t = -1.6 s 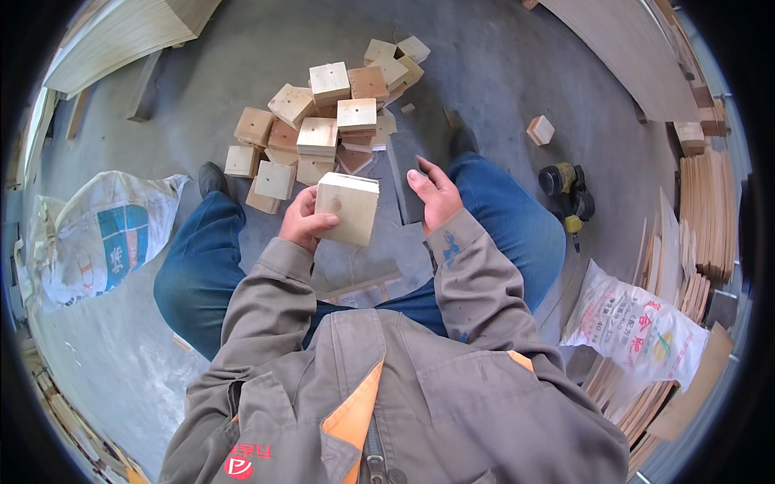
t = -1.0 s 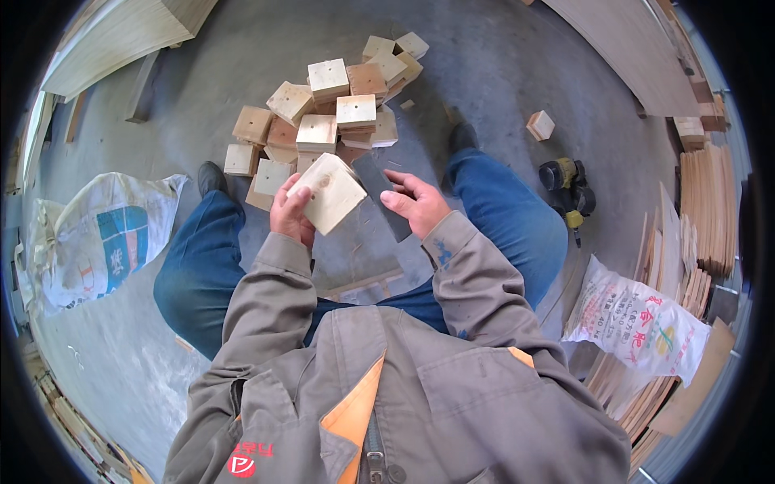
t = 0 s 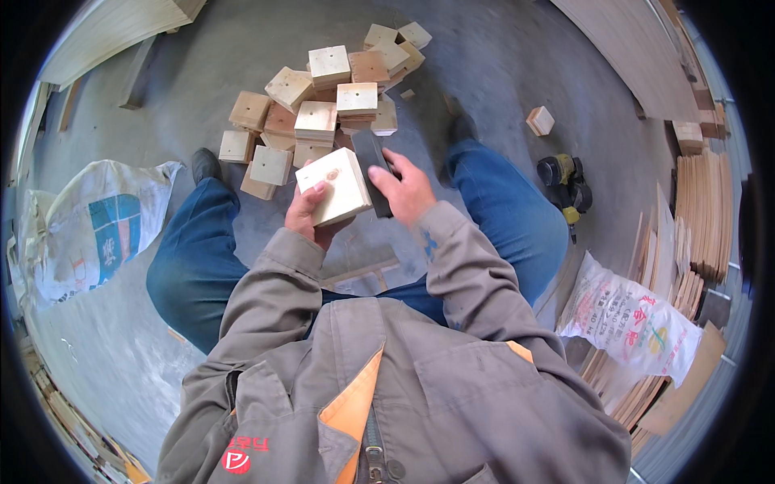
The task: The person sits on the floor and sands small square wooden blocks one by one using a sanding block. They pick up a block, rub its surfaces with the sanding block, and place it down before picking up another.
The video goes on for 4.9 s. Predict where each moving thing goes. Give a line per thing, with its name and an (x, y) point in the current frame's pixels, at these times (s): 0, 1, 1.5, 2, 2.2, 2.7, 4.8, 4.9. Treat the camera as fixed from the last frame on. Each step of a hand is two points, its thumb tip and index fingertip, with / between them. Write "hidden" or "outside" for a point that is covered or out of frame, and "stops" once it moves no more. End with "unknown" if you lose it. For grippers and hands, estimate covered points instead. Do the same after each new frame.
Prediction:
square plywood block with a knot: (333, 188) (340, 188) (323, 185) (327, 182) (317, 182) (333, 188) (341, 198) (338, 197)
dark sanding block: (373, 171) (372, 153) (367, 193) (387, 162) (363, 200) (365, 168) (408, 145) (407, 151)
left hand: (318, 184)/(326, 171) (317, 183)/(337, 170) (303, 181)/(324, 168) (300, 178)/(319, 164) (299, 177)/(318, 165) (313, 182)/(334, 171) (306, 194)/(336, 152) (305, 194)/(333, 151)
right hand: (374, 171)/(382, 152) (372, 157)/(390, 131) (366, 207)/(382, 170) (384, 165)/(396, 141) (365, 217)/(375, 173) (367, 179)/(379, 141) (404, 145)/(415, 123) (405, 149)/(415, 128)

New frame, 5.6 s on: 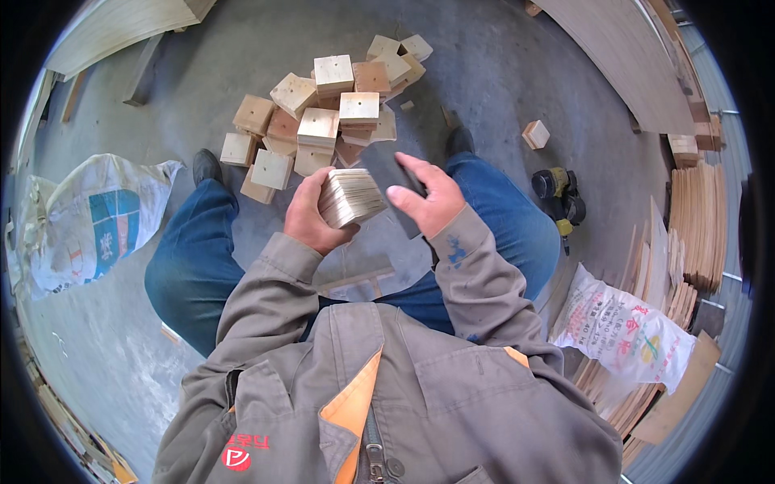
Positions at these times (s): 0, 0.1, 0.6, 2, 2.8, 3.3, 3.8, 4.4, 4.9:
square plywood block with a knot: (351, 197) (342, 205) (339, 183) (346, 212) (335, 207) (350, 234) (349, 230) (349, 219) (353, 215)
dark sanding block: (398, 191) (368, 190) (412, 179) (405, 202) (399, 182) (372, 193) (373, 190) (406, 203) (389, 134)
left hand: (356, 225)/(332, 170) (356, 226)/(333, 172) (348, 215)/(312, 157) (342, 238)/(341, 174) (324, 223)/(330, 166) (344, 235)/(350, 178) (340, 236)/(345, 178) (337, 234)/(344, 178) (339, 229)/(349, 178)
right hand: (394, 193)/(401, 156) (375, 204)/(381, 162) (410, 185)/(425, 153) (417, 239)/(408, 191) (411, 219)/(404, 174) (388, 226)/(375, 182) (394, 224)/(377, 182) (419, 234)/(405, 195) (394, 166)/(396, 117)

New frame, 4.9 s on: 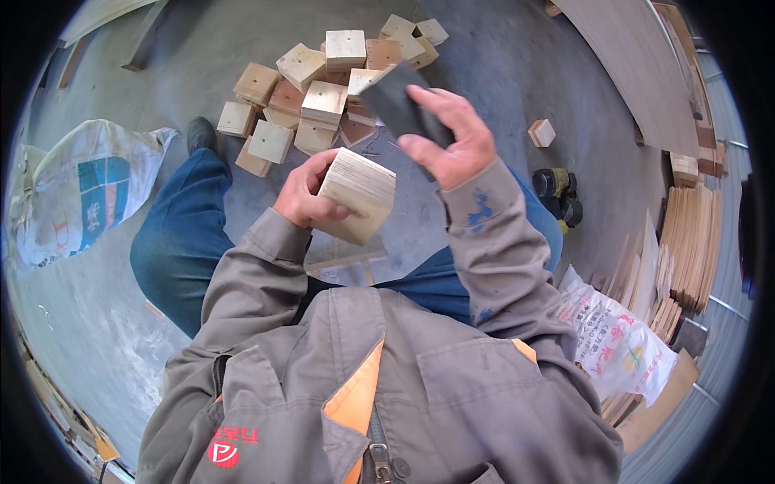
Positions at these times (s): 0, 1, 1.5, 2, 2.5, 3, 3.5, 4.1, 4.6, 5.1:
square plywood block with a knot: (355, 196) (328, 172) (327, 169) (314, 172) (325, 173) (320, 169) (317, 167) (318, 166) (300, 150) (181, 124)
dark sanding block: (404, 115) (405, 168) (390, 192) (366, 186) (375, 157) (379, 185) (371, 202) (375, 172) (400, 184) (424, 165)
left hand: (340, 211)/(353, 157) (311, 172)/(332, 143) (309, 170)/(330, 143) (301, 170)/(323, 145) (310, 169)/(330, 145) (307, 168)/(325, 145) (305, 167)/(324, 147) (299, 167)/(321, 141) (278, 154)/(301, 133) (175, 145)/(150, 120)
right hand: (406, 148)/(414, 97) (402, 177)/(417, 142) (387, 196)/(403, 163) (365, 206)/(384, 158) (372, 167)/(387, 133) (378, 196)/(394, 157) (371, 212)/(386, 172) (376, 179)/(390, 144) (401, 190)/(415, 159) (428, 168)/(437, 143)

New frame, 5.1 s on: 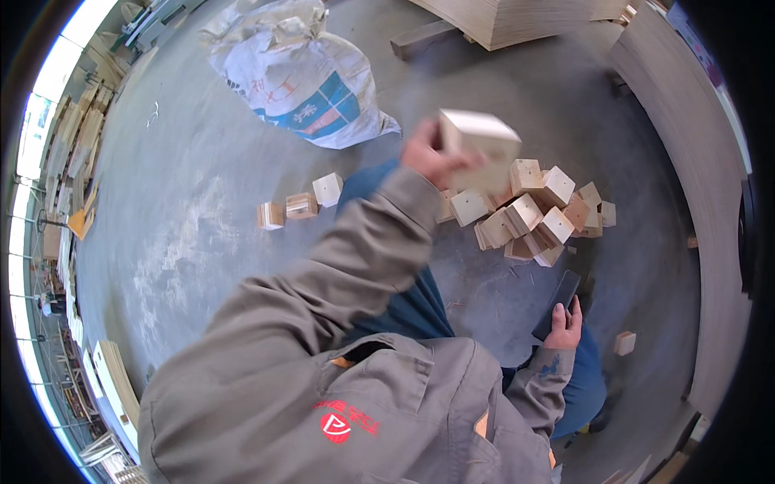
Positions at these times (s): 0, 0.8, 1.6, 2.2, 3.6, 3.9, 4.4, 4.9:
square plywood block with a knot: (480, 150) (314, 251) (304, 231) hidden hidden hidden hidden hidden
dark sanding block: (557, 305) (548, 316) (532, 303) (538, 305) (535, 298) (541, 294) (535, 296) (531, 295)
square plywood block with a hole: (469, 207) (469, 207) (469, 207) (469, 207) (477, 191) (519, 247) (516, 266) (519, 251)
left hand: (473, 159)/(454, 122) (306, 245)/(305, 247) (304, 224)/(300, 227) (435, 96)/(430, 74) (477, 194)/(462, 171) (509, 250)/(521, 223) (508, 259)/(513, 231) (513, 247)/(515, 241)
right hand: (560, 308)/(572, 297) (548, 314)/(562, 307) (539, 309)/(553, 301) (538, 303)/(551, 296) (537, 296)/(547, 290) (552, 296)/(548, 286) (548, 299)/(539, 290) (538, 297)/(535, 285)

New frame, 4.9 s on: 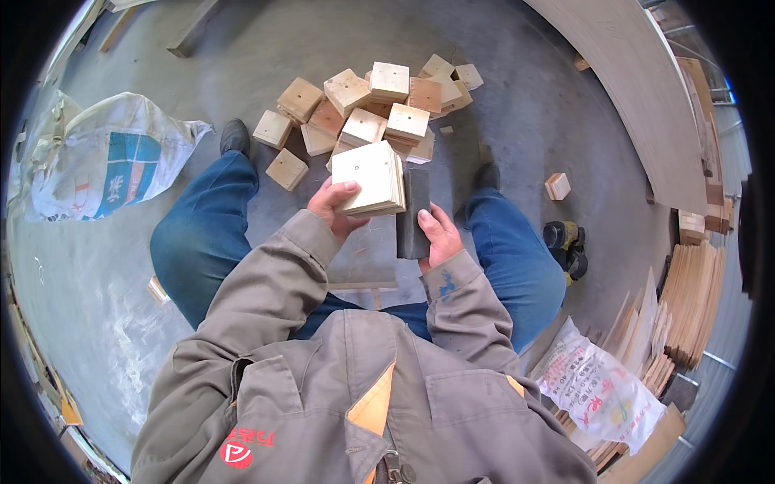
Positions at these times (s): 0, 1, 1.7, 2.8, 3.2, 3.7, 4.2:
dark sanding block: (413, 214) (414, 166) (420, 235) (412, 232) (429, 176) (436, 167) (442, 151)
square plywood block with a hole: (368, 180) (376, 190) (381, 191) (380, 189) (385, 197) stops
left hand: (353, 185)/(361, 171) (377, 200)/(369, 186) (379, 205)/(365, 188) (380, 204)/(367, 189) (383, 207)/(370, 188) (384, 212)/(372, 190) (384, 211)/(383, 192)
right hand: (420, 214)/(414, 200) (403, 184)/(423, 152) (408, 246)/(430, 210) (400, 248)/(420, 211) (411, 197)/(434, 162) (419, 186)/(443, 155) (435, 165)/(458, 138)

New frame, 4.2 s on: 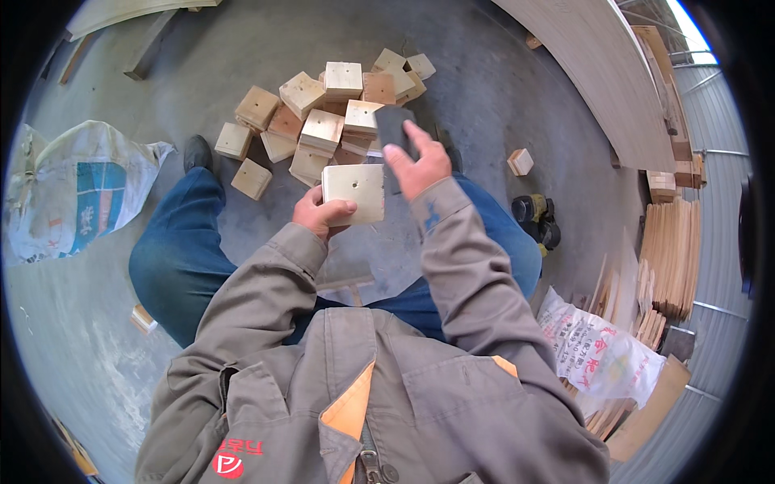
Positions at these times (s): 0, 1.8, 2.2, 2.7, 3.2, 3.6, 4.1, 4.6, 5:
dark sanding block: (398, 139) (380, 183) (385, 156) (402, 210) (374, 201) (389, 181) (380, 174) (380, 175) (410, 180)
square plywood block with a hole: (354, 195) (342, 188) (352, 192) (303, 167) (323, 173) (329, 173) (334, 182) (340, 192) (338, 187)
left hand: (350, 205)/(346, 187) (332, 193)/(327, 170) (347, 200)/(340, 170) (285, 167)/(295, 163) (298, 174)/(315, 165) (315, 182)/(322, 161) (336, 198)/(314, 167) (341, 210)/(329, 169) (325, 198)/(314, 161)
right hand: (393, 153)/(414, 125) (382, 178)/(386, 162) (388, 147)/(385, 138) (401, 204)/(408, 186) (371, 198)/(378, 182) (392, 178)/(400, 158) (370, 200)/(395, 159) (369, 203)/(393, 161) (414, 184)/(421, 159)

